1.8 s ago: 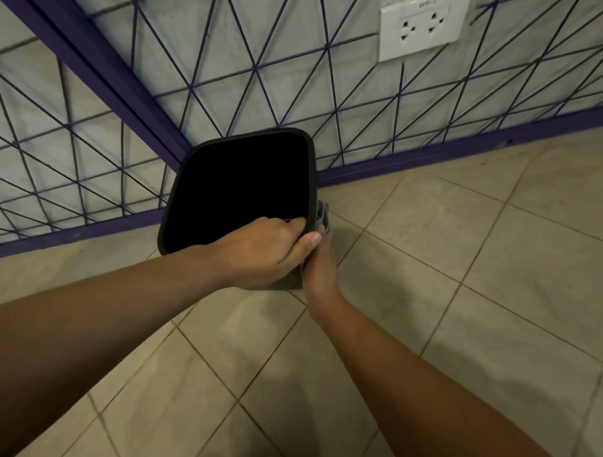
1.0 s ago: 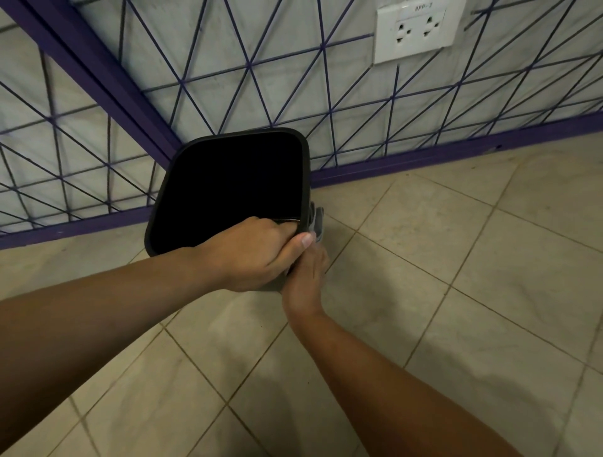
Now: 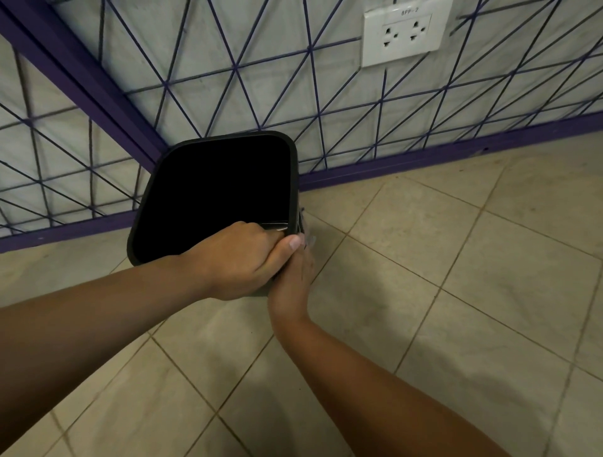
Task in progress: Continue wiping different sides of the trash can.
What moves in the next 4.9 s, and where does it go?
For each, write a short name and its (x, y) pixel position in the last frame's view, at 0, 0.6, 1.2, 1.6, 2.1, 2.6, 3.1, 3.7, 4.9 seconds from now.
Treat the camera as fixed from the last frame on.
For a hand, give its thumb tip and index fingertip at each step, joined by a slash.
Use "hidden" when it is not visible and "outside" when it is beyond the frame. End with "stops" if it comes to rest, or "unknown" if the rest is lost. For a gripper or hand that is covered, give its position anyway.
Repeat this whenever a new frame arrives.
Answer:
grey-blue cleaning cloth: (302, 229) (306, 237) (304, 236) (306, 241) (305, 243) (305, 245) (305, 248) (304, 245) (296, 262)
left hand: (301, 236)/(286, 261) (299, 239)/(281, 266) (300, 237)/(280, 266) (300, 236)/(280, 264) (301, 237)/(281, 263) (300, 236)/(280, 264) (299, 236)/(280, 263) (296, 230)/(277, 265) (298, 231)/(272, 264)
right hand: (295, 230)/(285, 229) (290, 240)/(280, 243) (292, 241)/(280, 239) (292, 248)/(281, 248) (291, 248)/(285, 245) (298, 244)/(289, 240) (304, 252)/(293, 243) (300, 252)/(297, 239) (290, 262)/(297, 243)

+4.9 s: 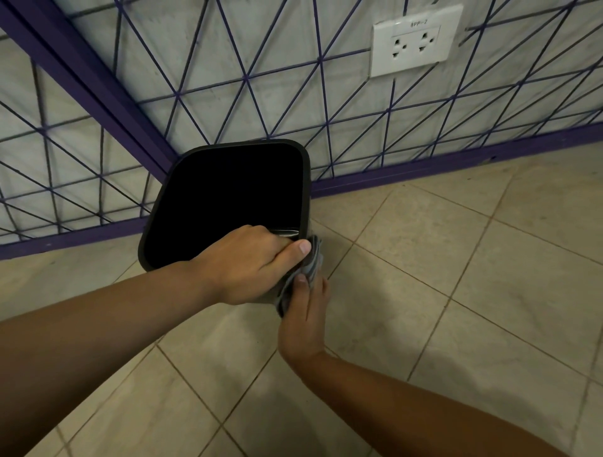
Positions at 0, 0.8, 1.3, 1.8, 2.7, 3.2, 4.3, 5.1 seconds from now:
grey-blue cleaning cloth: (305, 270) (307, 266) (302, 287) (315, 306) (294, 288) (283, 289) (283, 290) (275, 309)
left hand: (309, 240)/(283, 274) (310, 243)/(283, 275) (314, 246)/(277, 273) (302, 255)/(288, 260) (302, 245)/(283, 269) (302, 245)/(289, 266) (301, 242)/(277, 274) (300, 240)/(278, 275)
right hand: (300, 271)/(305, 252) (290, 271)/(302, 249) (298, 281)/(303, 270) (281, 329)/(304, 305) (272, 291)/(276, 291) (325, 251)/(295, 239) (299, 259)/(301, 256) (302, 269)/(297, 260)

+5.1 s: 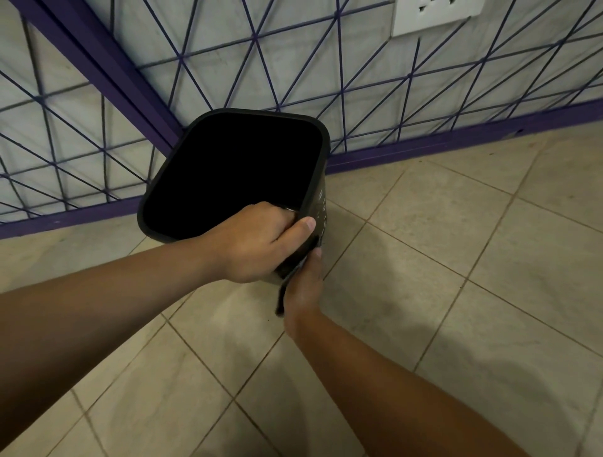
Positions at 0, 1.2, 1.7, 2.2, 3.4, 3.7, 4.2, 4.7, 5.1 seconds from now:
grey-blue cleaning cloth: (285, 287) (285, 283) (281, 277) (283, 287) (279, 271) (299, 274) (287, 274) (283, 265) (326, 273)
left hand: (315, 215)/(292, 252) (315, 213)/(284, 250) (315, 216)/(279, 248) (316, 214)/(281, 247) (314, 211)/(275, 240) (317, 204)/(275, 233) (321, 210)/(277, 237) (317, 202)/(276, 228) (293, 235)/(261, 245)
right hand: (315, 247)/(308, 238) (314, 247)/(302, 240) (304, 254)/(308, 248) (318, 252)/(309, 247) (302, 246)/(303, 245) (320, 254)/(300, 256) (320, 240)/(294, 230) (309, 240)/(293, 231) (340, 270)/(334, 262)

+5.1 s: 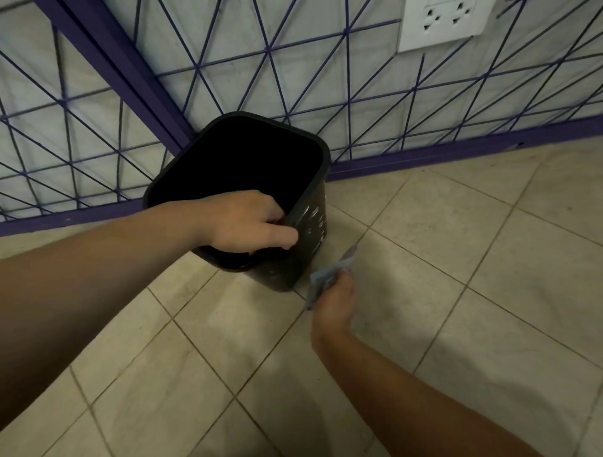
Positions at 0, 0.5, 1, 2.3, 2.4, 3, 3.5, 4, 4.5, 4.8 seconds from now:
grey-blue cleaning cloth: (329, 276) (314, 235) (318, 229) (319, 231) (317, 238) (320, 233) (326, 220) (320, 234) (326, 216) (328, 218)
left hand: (300, 237)/(268, 247) (320, 204)/(328, 204) (320, 206)/(330, 216) (318, 193)/(327, 215) (318, 193)/(326, 215) (319, 190)/(327, 216) (319, 188)/(326, 216) (319, 188)/(322, 226) (320, 186)/(329, 223) (320, 184)/(319, 225)
right hand: (342, 273)/(337, 265) (315, 220)/(315, 219) (314, 222)/(314, 220) (319, 230)/(315, 222) (318, 233)/(316, 225) (320, 226)/(314, 219) (320, 219)/(315, 214) (320, 228)/(314, 219) (320, 216)/(322, 211) (322, 217)/(319, 217)

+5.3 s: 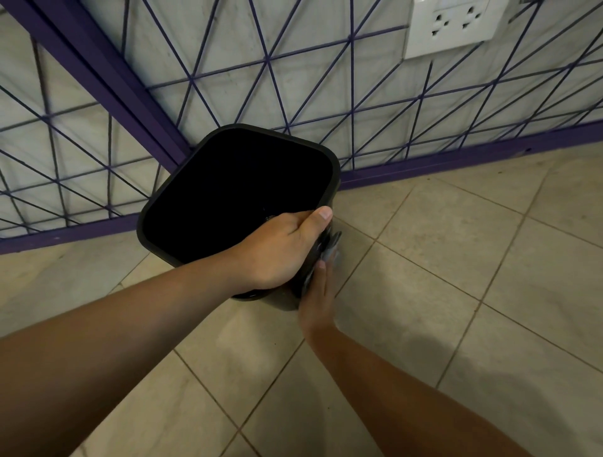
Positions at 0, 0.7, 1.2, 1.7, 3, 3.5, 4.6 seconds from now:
grey-blue cleaning cloth: (327, 254) (327, 249) (328, 240) (329, 247) (327, 241) (326, 253) (339, 203)
left hand: (330, 205)/(337, 242) (330, 205)/(334, 251) (329, 205)/(339, 241) (332, 205)/(340, 250) (328, 205)/(338, 248) (330, 204)/(334, 246) (322, 197)/(339, 222)
right hand: (321, 255)/(321, 238) (322, 251)/(325, 238) (321, 243)/(327, 231) (322, 249)/(321, 239) (317, 251)/(326, 232) (322, 251)/(324, 240) (325, 211)/(333, 185)

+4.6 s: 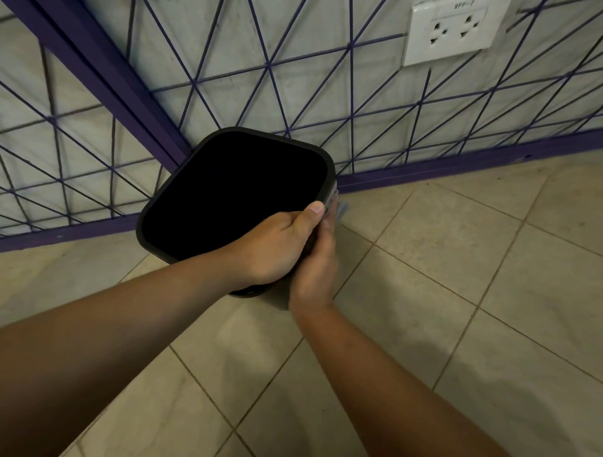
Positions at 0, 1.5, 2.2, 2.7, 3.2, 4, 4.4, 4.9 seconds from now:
grey-blue cleaning cloth: (336, 207) (330, 219) (335, 212) (336, 210) (335, 215) (315, 265) (327, 229) (319, 295)
left hand: (320, 201)/(336, 225) (321, 202)/(325, 238) (322, 198)/(329, 233) (321, 196)/(328, 233) (323, 198)/(332, 234) (326, 202)/(318, 227) (325, 202)/(323, 229) (329, 207)/(332, 221)
right hand: (322, 214)/(331, 189) (323, 217)/(332, 199) (323, 214)/(332, 196) (316, 219)/(333, 189) (311, 224)/(325, 197) (313, 249)/(311, 244) (323, 217)/(316, 224) (329, 289)/(307, 294)

